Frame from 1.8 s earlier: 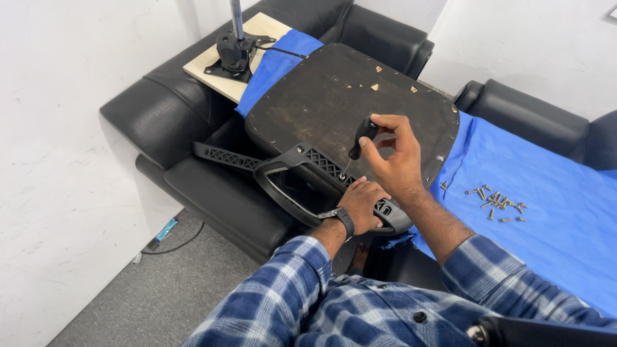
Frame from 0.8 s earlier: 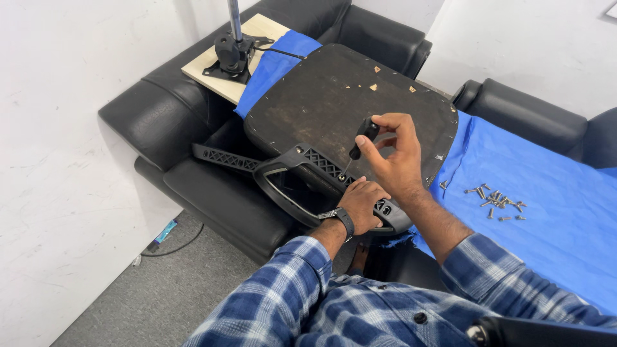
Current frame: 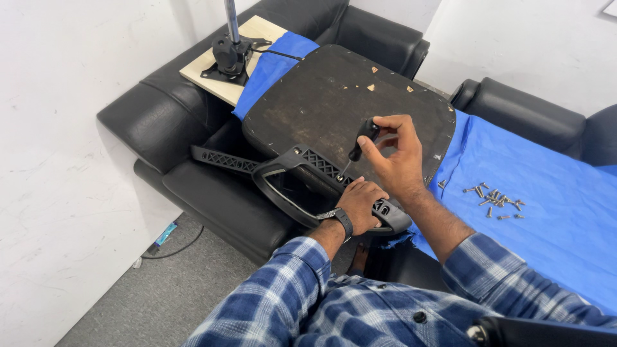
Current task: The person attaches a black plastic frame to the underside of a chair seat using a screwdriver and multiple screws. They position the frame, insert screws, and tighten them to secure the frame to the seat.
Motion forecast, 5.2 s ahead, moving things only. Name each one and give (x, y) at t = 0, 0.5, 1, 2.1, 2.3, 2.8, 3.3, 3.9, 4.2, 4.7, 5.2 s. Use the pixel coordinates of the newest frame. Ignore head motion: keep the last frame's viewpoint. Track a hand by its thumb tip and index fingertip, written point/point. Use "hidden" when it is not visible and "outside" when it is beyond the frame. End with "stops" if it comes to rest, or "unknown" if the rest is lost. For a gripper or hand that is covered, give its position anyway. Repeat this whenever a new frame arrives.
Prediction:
right hand: (364, 140)/(377, 122) (363, 146)/(376, 127) (375, 151)/(388, 134) (367, 142)/(383, 127) (371, 141)/(380, 120) (362, 134)/(370, 117) (364, 135)/(372, 118) (361, 139)/(373, 119) (366, 138)/(372, 117) (374, 124)/(378, 120) (367, 137)/(378, 122)

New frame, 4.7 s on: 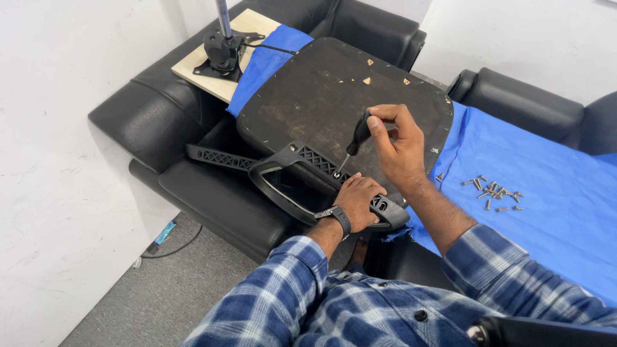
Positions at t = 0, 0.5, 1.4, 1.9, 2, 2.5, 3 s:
right hand: (372, 119)/(376, 115) (364, 132)/(376, 117) (362, 129)/(370, 114) (362, 130)/(375, 117) (364, 129)/(376, 117) (370, 128)/(379, 116) (368, 132)/(375, 114)

